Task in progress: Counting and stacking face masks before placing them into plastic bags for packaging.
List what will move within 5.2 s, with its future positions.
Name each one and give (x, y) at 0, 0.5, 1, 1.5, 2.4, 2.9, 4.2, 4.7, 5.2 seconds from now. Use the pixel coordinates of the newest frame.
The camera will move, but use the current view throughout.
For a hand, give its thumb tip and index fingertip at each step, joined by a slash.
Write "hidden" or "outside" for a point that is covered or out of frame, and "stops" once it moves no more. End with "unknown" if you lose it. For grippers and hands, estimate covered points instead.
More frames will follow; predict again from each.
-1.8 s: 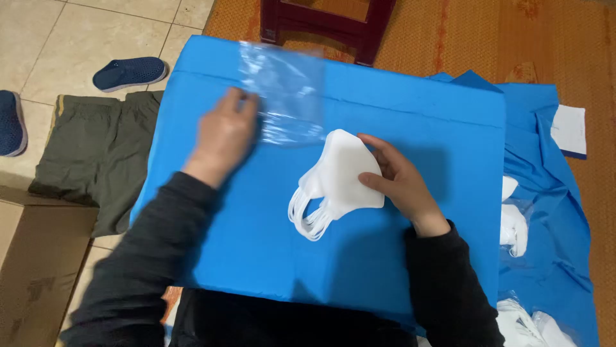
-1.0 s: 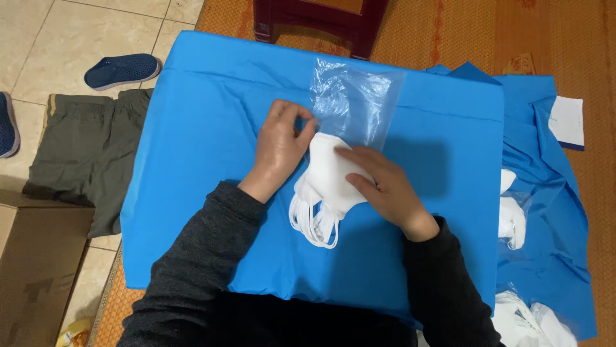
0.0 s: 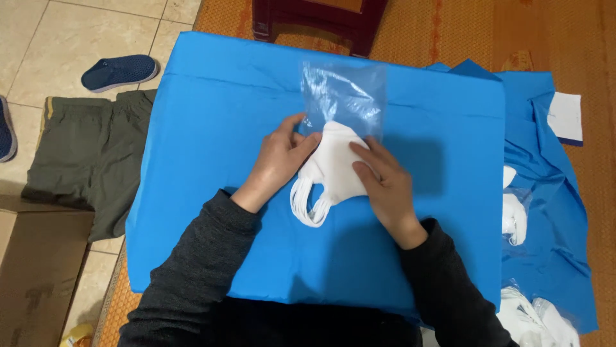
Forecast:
clear plastic bag: (344, 104) (350, 108) (347, 110) (351, 110) (346, 105) (343, 104) (344, 114) (348, 118) (345, 112)
stack of white face masks: (336, 168) (342, 160) (334, 153) (339, 146) (351, 105) (348, 95) (351, 104) (351, 107) (350, 111)
left hand: (321, 139)/(305, 120) (326, 151)/(300, 115) (325, 141)/(305, 118) (311, 134)/(307, 118) (325, 160)/(319, 99) (327, 162)/(324, 100) (325, 140)/(331, 127) (341, 190)/(341, 134) (329, 144)/(325, 143)
right hand: (358, 163)/(354, 144) (336, 205)/(354, 141) (359, 167)/(345, 133) (356, 163)/(336, 135) (358, 120)/(325, 93) (351, 110)/(324, 83) (364, 160)/(361, 130) (377, 169)/(374, 153) (379, 133)/(379, 142)

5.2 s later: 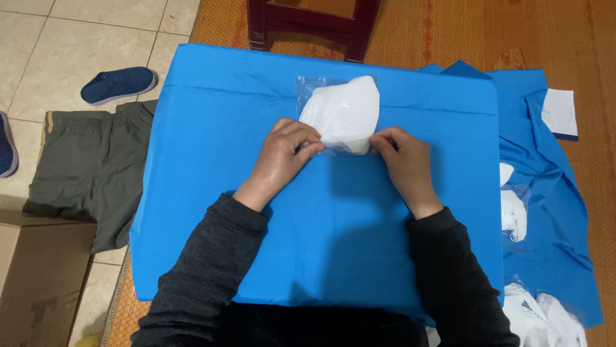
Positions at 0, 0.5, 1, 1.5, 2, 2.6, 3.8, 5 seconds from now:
clear plastic bag: (337, 116) (337, 115) (346, 136) outside hidden hidden hidden hidden
stack of white face masks: (342, 115) (341, 113) (347, 137) outside hidden hidden hidden hidden
clear plastic bag: hidden hidden hidden hidden hidden hidden (539, 314) (310, 119)
stack of white face masks: hidden hidden hidden hidden hidden hidden (536, 312) (316, 125)
left hand: (323, 148)/(318, 147) (320, 142)/(307, 141) (331, 156)/(301, 99) (322, 147)/(302, 101) (327, 152)/(313, 103) (324, 154)/(321, 112) (328, 156)/(333, 132) (270, 98)/(280, 90)
right hand: (372, 135)/(371, 144) (369, 138)/(371, 145) (378, 143)/(409, 114) (610, 185)/outside (501, 202)/(513, 187) (484, 239)/(515, 227) (543, 304)/(547, 313) (337, 143)/(338, 115)

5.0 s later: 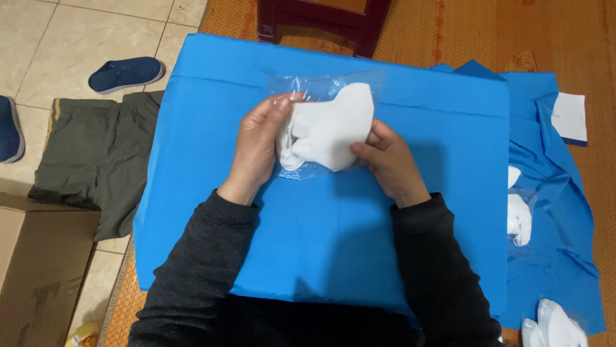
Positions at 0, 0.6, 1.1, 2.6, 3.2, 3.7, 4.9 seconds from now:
clear plastic bag: (323, 121) (335, 89) (303, 71) (223, 94) stops
stack of white face masks: (329, 127) (330, 127) (342, 143) (458, 132) (463, 125) stops
white face mask: hidden hidden hidden hidden (374, 128) (365, 133) (363, 138)
left hand: (285, 98)/(295, 90) (275, 77)/(288, 61) (214, 26)/(230, 11) (323, 137)/(332, 128) (344, 153)/(324, 98) (313, 135)/(319, 123) (312, 139)/(312, 125)
right hand: (349, 147)/(351, 118) (337, 157)/(341, 117) (353, 152)/(357, 118) (486, 125)/(494, 125) (409, 139)/(415, 133) (395, 142)/(398, 121) (483, 142)/(508, 122)

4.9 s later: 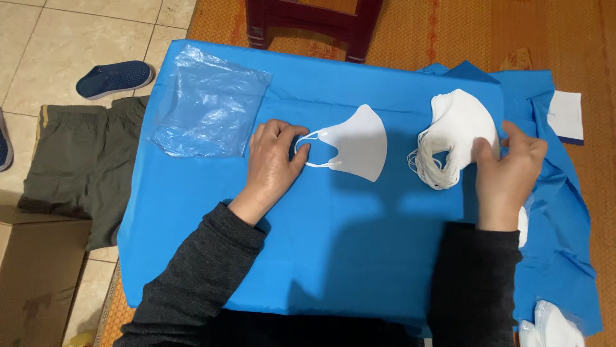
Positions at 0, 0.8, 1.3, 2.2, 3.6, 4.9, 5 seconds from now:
white face mask: hidden (463, 124) (457, 121) (359, 136) (358, 144) stops
right hand: (483, 144)/(508, 122) (474, 144)/(483, 140) (483, 139)/(484, 139) (387, 151)/(382, 138) (477, 147)/(490, 137) (482, 146)/(499, 123) (481, 146)/(499, 125)

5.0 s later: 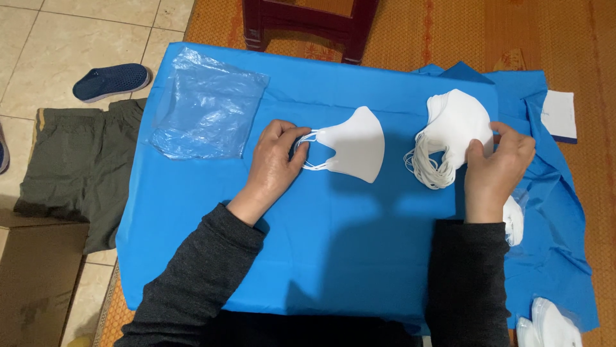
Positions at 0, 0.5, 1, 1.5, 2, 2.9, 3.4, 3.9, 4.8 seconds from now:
white face mask: hidden (463, 123) (393, 134) (358, 138) (355, 145) (356, 144) (356, 144) (356, 144) hidden
white face mask: hidden hidden hidden hidden hidden hidden hidden (460, 125) (381, 143)
left hand: (305, 143)/(308, 127) (305, 143)/(308, 127) (327, 172)/(328, 115) (301, 145)/(306, 122) (299, 146)/(308, 130) (309, 143)/(305, 125) (309, 143)/(307, 125) (308, 144)/(307, 126) (337, 173)/(322, 110)
right hand: (477, 146)/(495, 125) (492, 136)/(498, 135) (426, 149)/(441, 140) (386, 157)/(388, 130) (384, 159)/(377, 140) (480, 147)/(507, 124) (474, 148)/(495, 129) (477, 146)/(490, 140) (390, 168)/(403, 137)

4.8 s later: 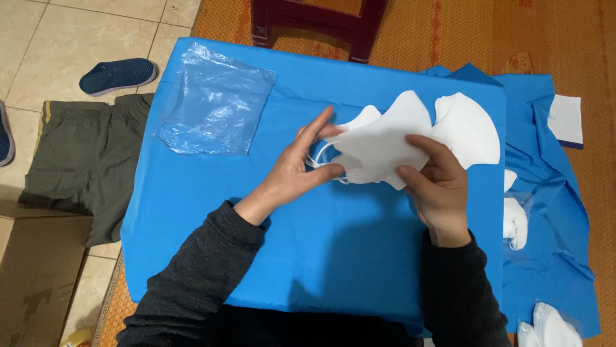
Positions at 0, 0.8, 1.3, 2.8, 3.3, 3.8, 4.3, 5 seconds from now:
white face mask: (388, 143) (362, 144) (362, 144) (362, 144) (362, 144) hidden hidden hidden
white face mask: hidden hidden hidden (471, 125) (464, 124) (387, 137) (368, 136) (363, 143)
left hand: (342, 172)/(329, 109) (311, 141)/(318, 125) (316, 140)/(314, 124) (312, 135)/(312, 121) (313, 136)/(314, 120) (344, 193)/(347, 129) (314, 139)/(319, 122) (315, 144)/(316, 126)
right hand: (396, 168)/(409, 137) (386, 154)/(381, 137) (409, 147)/(409, 131) (500, 148)/(509, 136) (503, 139)/(513, 141) (421, 150)/(426, 142) (400, 153)/(398, 134) (388, 161)/(385, 145)

